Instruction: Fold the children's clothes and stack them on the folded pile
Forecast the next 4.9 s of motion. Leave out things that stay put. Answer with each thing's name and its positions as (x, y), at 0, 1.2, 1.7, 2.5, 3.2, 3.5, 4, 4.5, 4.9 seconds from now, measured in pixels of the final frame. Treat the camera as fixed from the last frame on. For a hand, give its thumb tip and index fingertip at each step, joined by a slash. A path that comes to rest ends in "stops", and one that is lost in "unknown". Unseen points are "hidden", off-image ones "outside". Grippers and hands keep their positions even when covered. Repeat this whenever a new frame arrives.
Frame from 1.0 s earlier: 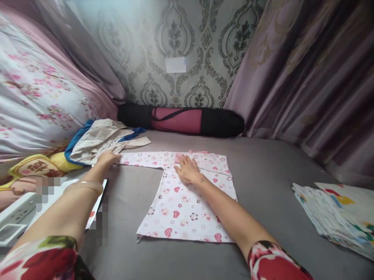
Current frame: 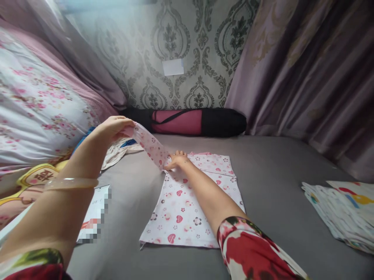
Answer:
white baby shirt with pink hearts: (192, 198) (195, 195) (196, 197) (200, 198) (197, 199) stops
left hand: (136, 127)/(133, 124) (180, 161)/(180, 154) (184, 164)/(181, 156) (197, 165)/(196, 157) (187, 162)/(183, 155) (182, 164)/(178, 156) (169, 156)/(171, 152) (173, 158)/(176, 154) (171, 159)/(175, 154)
right hand: (165, 170)/(171, 157) (216, 157)/(214, 156) (226, 162)/(226, 162) (203, 164)/(202, 156) (208, 162)/(209, 154) (217, 161)/(221, 154) (206, 163)/(209, 155) (188, 162)/(189, 154) (181, 167)/(183, 157)

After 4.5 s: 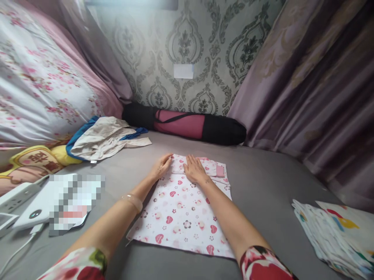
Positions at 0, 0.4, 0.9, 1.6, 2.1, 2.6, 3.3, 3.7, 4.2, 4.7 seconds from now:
white baby shirt with pink hearts: (186, 201) (186, 200) (185, 198) (186, 199) (187, 195) (193, 205) (193, 206) (193, 200) (192, 181) (193, 173)
left hand: (171, 158)/(174, 154) (169, 158)/(173, 154) (170, 157)/(173, 155) (176, 165)/(176, 159) (175, 166)/(175, 158) (168, 237)/(172, 225) (137, 237)/(151, 236) (143, 217)/(147, 211) (160, 164)/(160, 167) (166, 154)/(166, 154)
right hand: (184, 164)/(187, 156) (178, 168)/(180, 158) (166, 171)/(171, 161) (206, 167)/(211, 161) (214, 188)/(214, 174) (232, 260)/(220, 241) (245, 263)/(227, 250) (244, 244)/(235, 241) (233, 180)/(229, 180) (227, 166)/(226, 166)

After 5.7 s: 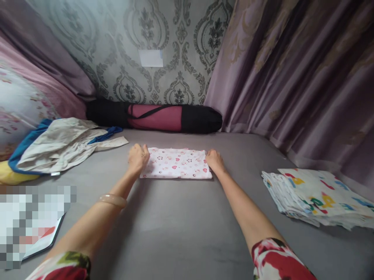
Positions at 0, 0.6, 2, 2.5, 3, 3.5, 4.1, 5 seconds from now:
left hand: (147, 145)/(143, 148) (176, 164)/(173, 155) (163, 159)/(161, 152) (167, 160)/(165, 152) (161, 160)/(160, 152) (158, 163)/(155, 155) (179, 172)/(178, 163) (163, 151)/(164, 151)
right hand: (208, 152)/(207, 153) (178, 163)/(177, 154) (167, 161)/(168, 152) (189, 159)/(192, 150) (192, 158)/(196, 151) (196, 159)/(201, 152) (184, 164)/(187, 156) (193, 153)/(190, 150)

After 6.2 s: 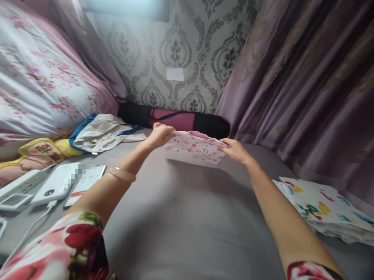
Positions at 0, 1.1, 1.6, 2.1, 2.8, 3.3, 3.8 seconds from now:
white baby shirt with pink hearts: (195, 148) (190, 185) (190, 187) (188, 184) (189, 185) (193, 187) (189, 186)
left hand: (174, 137)/(174, 136) (150, 188)/(162, 188) (171, 187)/(175, 185) (188, 178)/(187, 172) (170, 174)/(169, 166) (179, 175)/(178, 166) (185, 180)/(183, 172)
right hand: (218, 149)/(215, 145) (222, 203)/(210, 199) (213, 192)/(205, 188) (191, 181)/(191, 172) (213, 181)/(216, 175) (214, 180)/(216, 172) unknown

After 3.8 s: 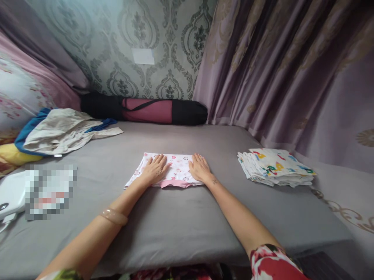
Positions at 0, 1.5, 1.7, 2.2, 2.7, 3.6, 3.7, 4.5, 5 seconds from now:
left hand: (169, 165)/(167, 158) (143, 164)/(146, 159) (141, 164)/(146, 159) (138, 163)/(145, 158) (135, 159)/(140, 156) (168, 165)/(169, 158) (168, 165)/(168, 158) (161, 164)/(160, 158) (155, 164)/(155, 158)

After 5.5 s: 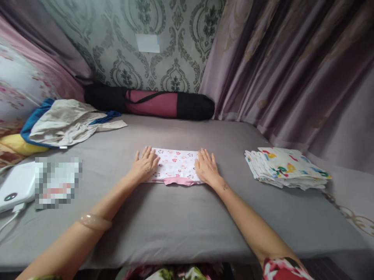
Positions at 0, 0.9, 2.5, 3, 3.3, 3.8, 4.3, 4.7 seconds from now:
white baby shirt with pink hearts: (176, 166) (173, 166) (176, 157) (280, 152) (300, 156) (285, 161) (274, 162) (277, 161)
left hand: (159, 160)/(157, 151) (171, 174)/(173, 164) unknown
right hand: (196, 161)/(198, 152) (177, 177)/(175, 165) (214, 165)/(214, 161) (320, 153)/(314, 147) (341, 153)/(333, 147) (330, 167)/(321, 160) (306, 155)/(307, 157) (310, 154)/(310, 154)

